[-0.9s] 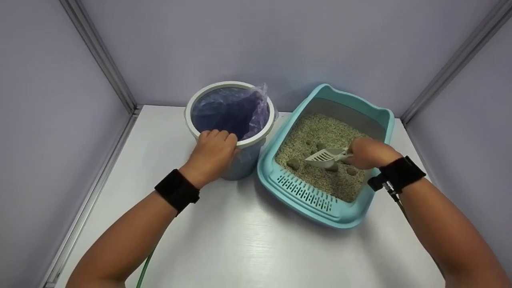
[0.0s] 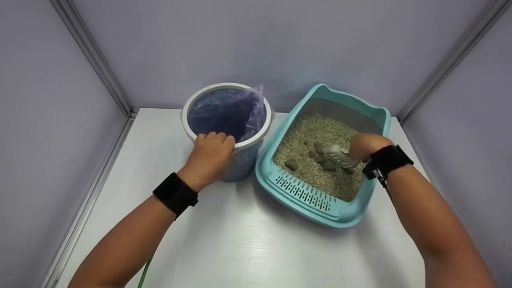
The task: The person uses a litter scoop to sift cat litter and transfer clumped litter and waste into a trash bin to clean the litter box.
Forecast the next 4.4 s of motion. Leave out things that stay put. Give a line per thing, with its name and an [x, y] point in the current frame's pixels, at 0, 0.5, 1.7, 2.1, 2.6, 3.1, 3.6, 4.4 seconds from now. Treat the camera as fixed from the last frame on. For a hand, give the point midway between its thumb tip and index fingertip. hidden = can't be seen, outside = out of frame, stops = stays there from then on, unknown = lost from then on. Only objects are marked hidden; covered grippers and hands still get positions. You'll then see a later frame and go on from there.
white slotted litter scoop: [339, 156] [337, 158] [345, 128] [341, 122] [346, 111] [340, 113] [332, 121] [336, 115]
gray litter clump: hidden hidden [350, 126] [345, 119] [349, 109] [339, 107] [330, 118] [335, 112]
right hand: [356, 154] [352, 162] [347, 147] [350, 145] [354, 135] [352, 135] [344, 143] [350, 139]

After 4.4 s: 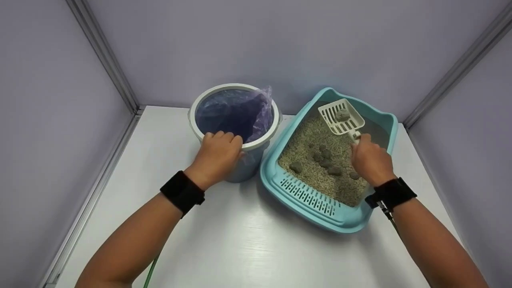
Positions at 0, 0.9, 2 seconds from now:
gray litter clump: [342, 116] [349, 127] hidden
right hand: [357, 144] [351, 149] [352, 131]

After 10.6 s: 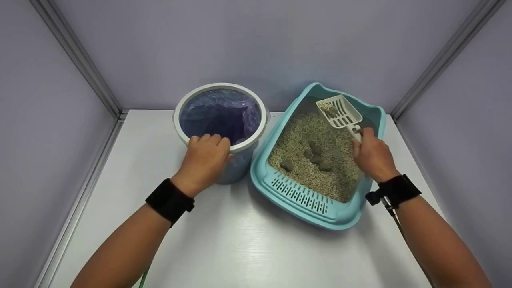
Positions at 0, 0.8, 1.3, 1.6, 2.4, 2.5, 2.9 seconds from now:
white slotted litter scoop: [341, 114] [338, 116] [337, 114] [333, 120] [330, 119] [328, 115] [291, 84]
gray litter clump: [333, 111] [341, 115] [342, 112] [338, 117] [335, 117] [333, 112] [296, 78]
right hand: [356, 136] [353, 141] [352, 140] [351, 143] [349, 140] [348, 137] [316, 108]

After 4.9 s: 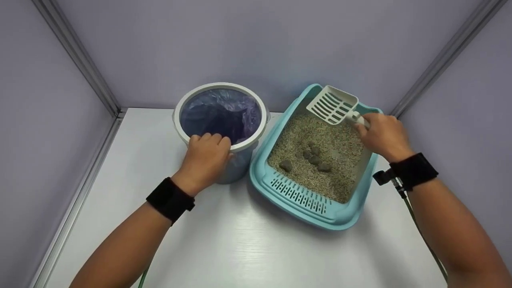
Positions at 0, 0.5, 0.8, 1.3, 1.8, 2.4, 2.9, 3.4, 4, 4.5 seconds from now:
white slotted litter scoop: [335, 107] [341, 143] [336, 154] [328, 156] [328, 150] [327, 143] [327, 132] [334, 123] [331, 122] [324, 132]
gray litter clump: [315, 150] [315, 150] [315, 150] [315, 150] [321, 148] [323, 140] [318, 129] [324, 119] [321, 120] [311, 133]
right hand: [357, 126] [362, 147] [357, 153] [345, 158] [344, 159] [338, 159] [338, 158] [344, 149] [342, 146] [340, 154]

